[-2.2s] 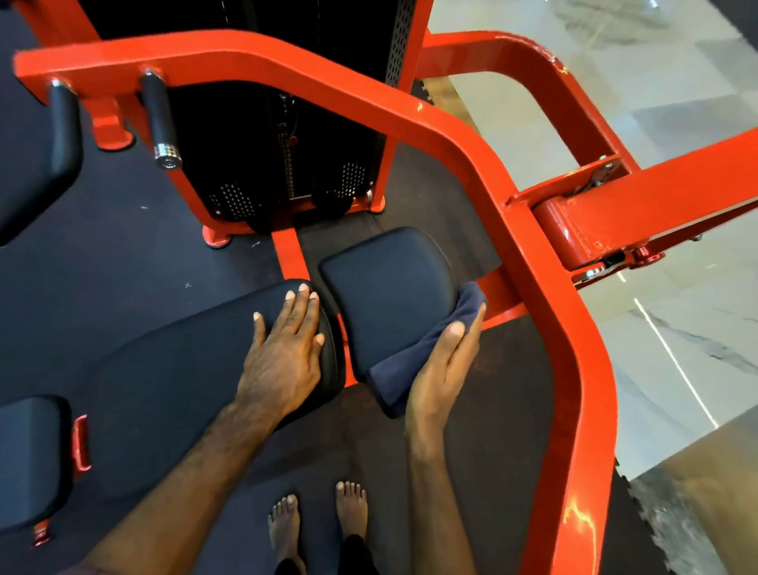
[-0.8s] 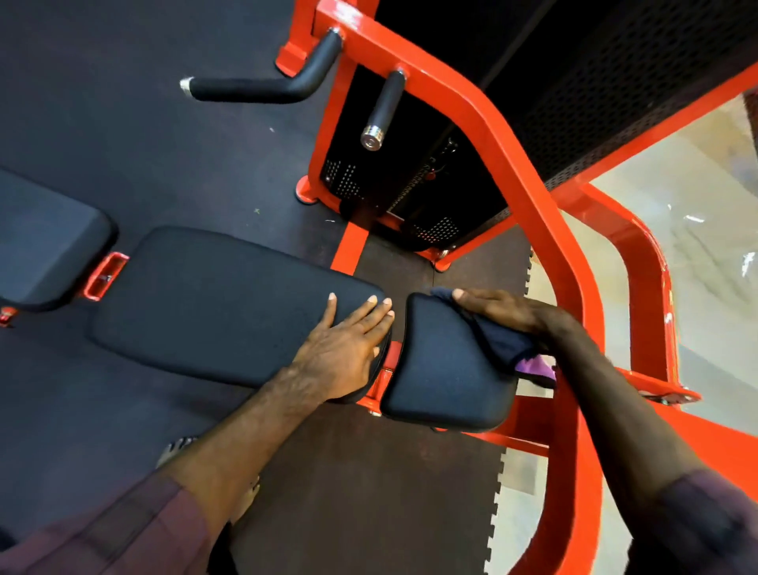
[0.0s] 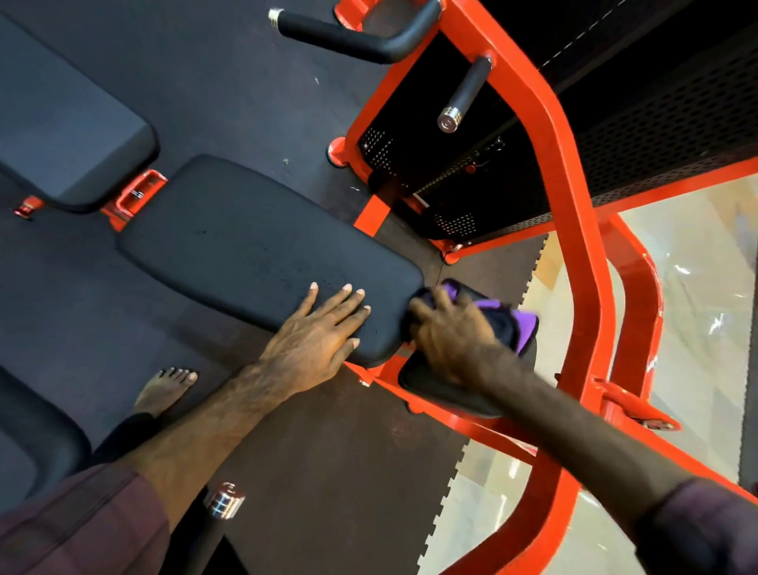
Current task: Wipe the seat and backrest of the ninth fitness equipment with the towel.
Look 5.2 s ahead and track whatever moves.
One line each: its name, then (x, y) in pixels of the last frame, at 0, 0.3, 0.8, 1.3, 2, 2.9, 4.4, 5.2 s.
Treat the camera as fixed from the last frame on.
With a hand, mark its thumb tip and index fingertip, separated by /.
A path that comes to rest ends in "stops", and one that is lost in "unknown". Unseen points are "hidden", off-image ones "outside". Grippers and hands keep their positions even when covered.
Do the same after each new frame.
dark blue and purple towel: (488, 320) (456, 381) (452, 374) (373, 277) (377, 302) (374, 288) (297, 302) (312, 248)
left hand: (353, 339)/(362, 307) (326, 343)/(331, 306) (304, 326)/(301, 285) (288, 309)/(275, 267) (297, 318)/(272, 271) (230, 297)/(195, 241) (212, 298)/(177, 234) (212, 298)/(171, 231)
right hand: (413, 349)/(410, 337) (419, 404)/(412, 390) (447, 384)/(420, 339) (340, 283)/(367, 252) (347, 307)/(361, 269) (339, 288)/(358, 255) (276, 316)/(279, 276) (287, 256)/(291, 221)

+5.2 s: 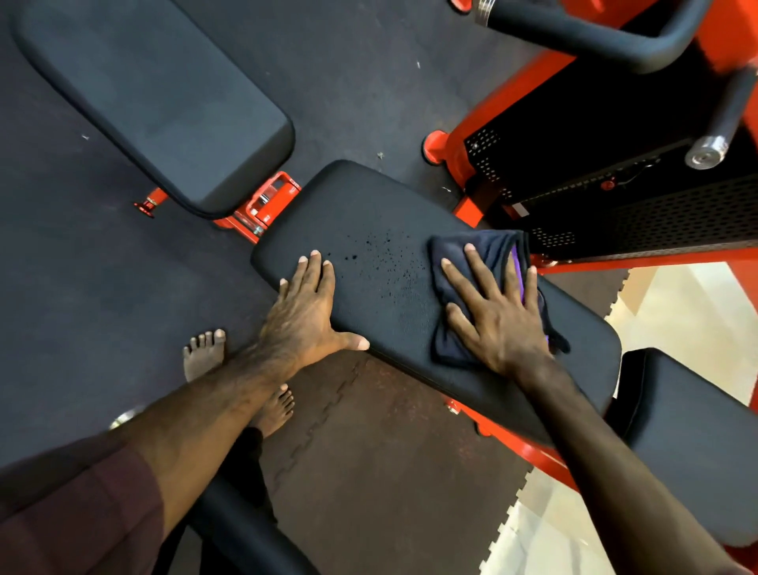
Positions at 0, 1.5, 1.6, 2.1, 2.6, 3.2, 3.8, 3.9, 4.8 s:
dark blue and purple towel: (488, 294) (401, 275) (402, 290) (389, 291) (363, 269) (345, 275) (390, 239) (390, 210) (368, 191)
left hand: (370, 344)/(323, 257) (330, 325)/(282, 235) (329, 324)/(281, 233) (322, 320)/(282, 231) (305, 313)/(281, 230) (303, 308)/(272, 223) (300, 300)/(273, 221) (298, 300)/(272, 222) (291, 298)/(271, 221)
right hand: (456, 300)/(461, 257) (365, 292)/(363, 245) (375, 309)/(368, 261) (358, 308)/(352, 261) (319, 283)/(321, 240) (319, 302)/(314, 259) (356, 245)/(366, 205) (350, 221)/(367, 185) (324, 205)/(341, 171)

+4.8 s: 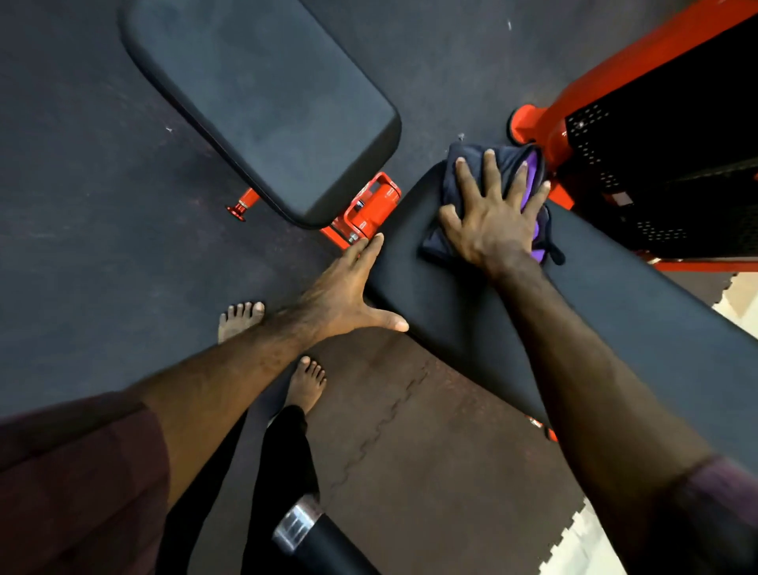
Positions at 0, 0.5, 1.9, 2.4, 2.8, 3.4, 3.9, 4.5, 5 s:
dark blue and purple towel: (493, 202) (436, 218) (457, 189) (521, 220) (585, 263) (715, 358) outside (645, 471) (579, 411)
left hand: (405, 328)/(377, 234) (388, 314)/(367, 236) (395, 237)/(393, 207) (460, 197)/(468, 164) (535, 226)/(550, 194) (689, 320)/(689, 287) outside (719, 415)/outside (612, 344)/(686, 330)
right hand: (441, 219)/(457, 176) (390, 229)/(401, 193) (407, 191)/(421, 175) (495, 180)/(509, 179) (566, 219)/(578, 217) (711, 311)/(718, 307) outside (656, 462)/(692, 509) (613, 422)/(603, 475)

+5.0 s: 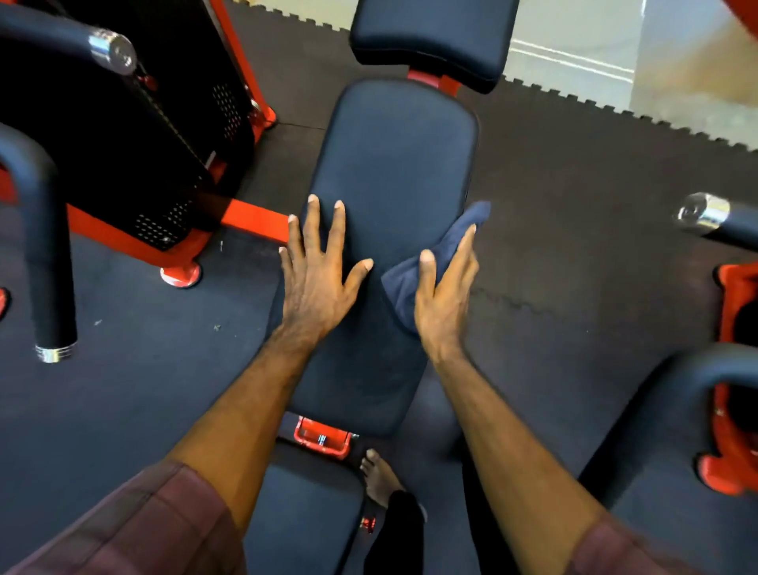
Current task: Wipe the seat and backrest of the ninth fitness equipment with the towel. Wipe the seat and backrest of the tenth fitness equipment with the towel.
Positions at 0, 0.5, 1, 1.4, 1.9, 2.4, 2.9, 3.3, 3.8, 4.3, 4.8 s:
dark blue and purple towel: (429, 269) (409, 343) (403, 379) (375, 465) outside hidden hidden hidden hidden hidden hidden
left hand: (368, 262)/(335, 210) (349, 316)/(299, 269) (333, 357)/(268, 320) (320, 410)/(261, 384) outside unknown
right hand: (428, 251)/(469, 231) (408, 327)/(448, 309) (406, 360)/(443, 345) (375, 447)/(404, 428) outside unknown

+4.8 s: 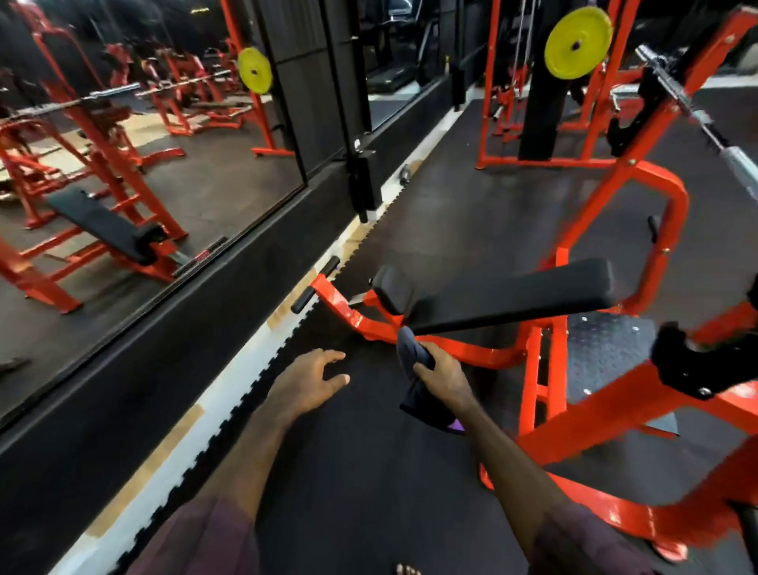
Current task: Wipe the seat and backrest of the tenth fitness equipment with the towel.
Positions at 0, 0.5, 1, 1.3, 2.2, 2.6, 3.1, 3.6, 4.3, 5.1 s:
dark blue and purple towel: (424, 382) (407, 290) (399, 277) (397, 285) (406, 290) (408, 288) (406, 280) (400, 273) (395, 266) (393, 275)
left hand: (347, 371)/(344, 348) (363, 270)/(365, 261) (377, 256)/(380, 250) (386, 268)/(387, 257) stops
right hand: (414, 366)/(410, 345) (411, 279)/(415, 267) (403, 273)/(412, 266) (399, 282)/(408, 277) (405, 285)/(411, 283) (406, 284)/(413, 282) (403, 278)/(409, 275) (397, 273)/(403, 269) (394, 267)/(399, 262) (387, 278)/(395, 273)

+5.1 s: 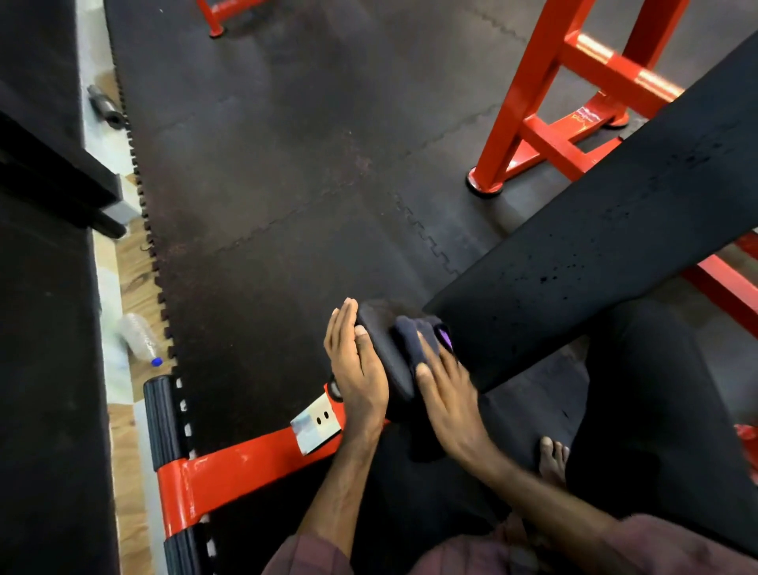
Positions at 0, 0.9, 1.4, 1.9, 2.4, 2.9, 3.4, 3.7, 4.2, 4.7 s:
dark blue and purple towel: (424, 344) (444, 384) (427, 316) (441, 336) (429, 320) (376, 292) (394, 320) (377, 333) (380, 370) (403, 393)
left hand: (355, 331)/(350, 307) (356, 331)/(352, 308) (357, 331)/(351, 306) (357, 331)/(351, 306) (358, 331)/(352, 306) (358, 330)/(351, 305) (352, 329)/(332, 303) (315, 343)/(309, 321) (308, 350)/(316, 328) (344, 330)/(350, 312)
right hand: (422, 368)/(418, 333) (442, 377)/(444, 351) (429, 315)/(424, 299) (427, 310)/(416, 311) (406, 289)/(399, 298) (376, 287)/(370, 302) (352, 292)/(351, 307) (352, 346)/(347, 345) (398, 420)/(372, 414) (410, 426)/(400, 423)

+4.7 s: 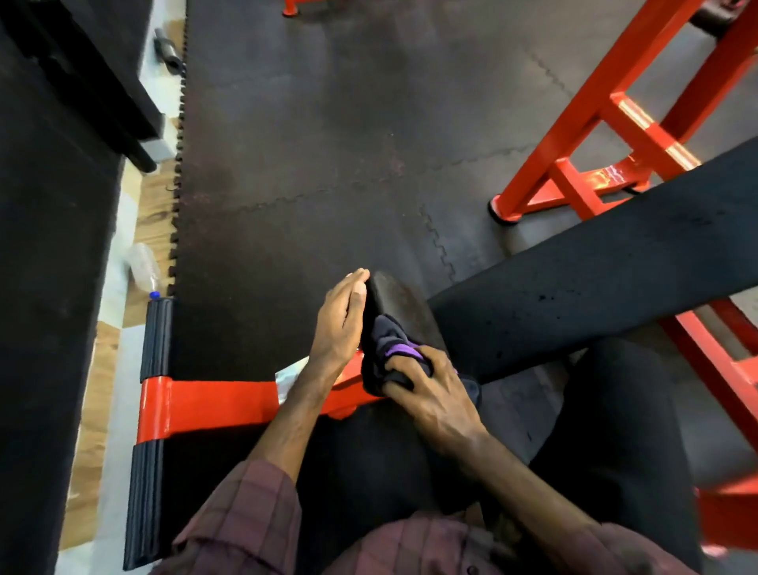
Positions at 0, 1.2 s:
dark blue and purple towel: (397, 356) (521, 360)
right hand: (396, 386)/(387, 381) (512, 354)/(520, 322)

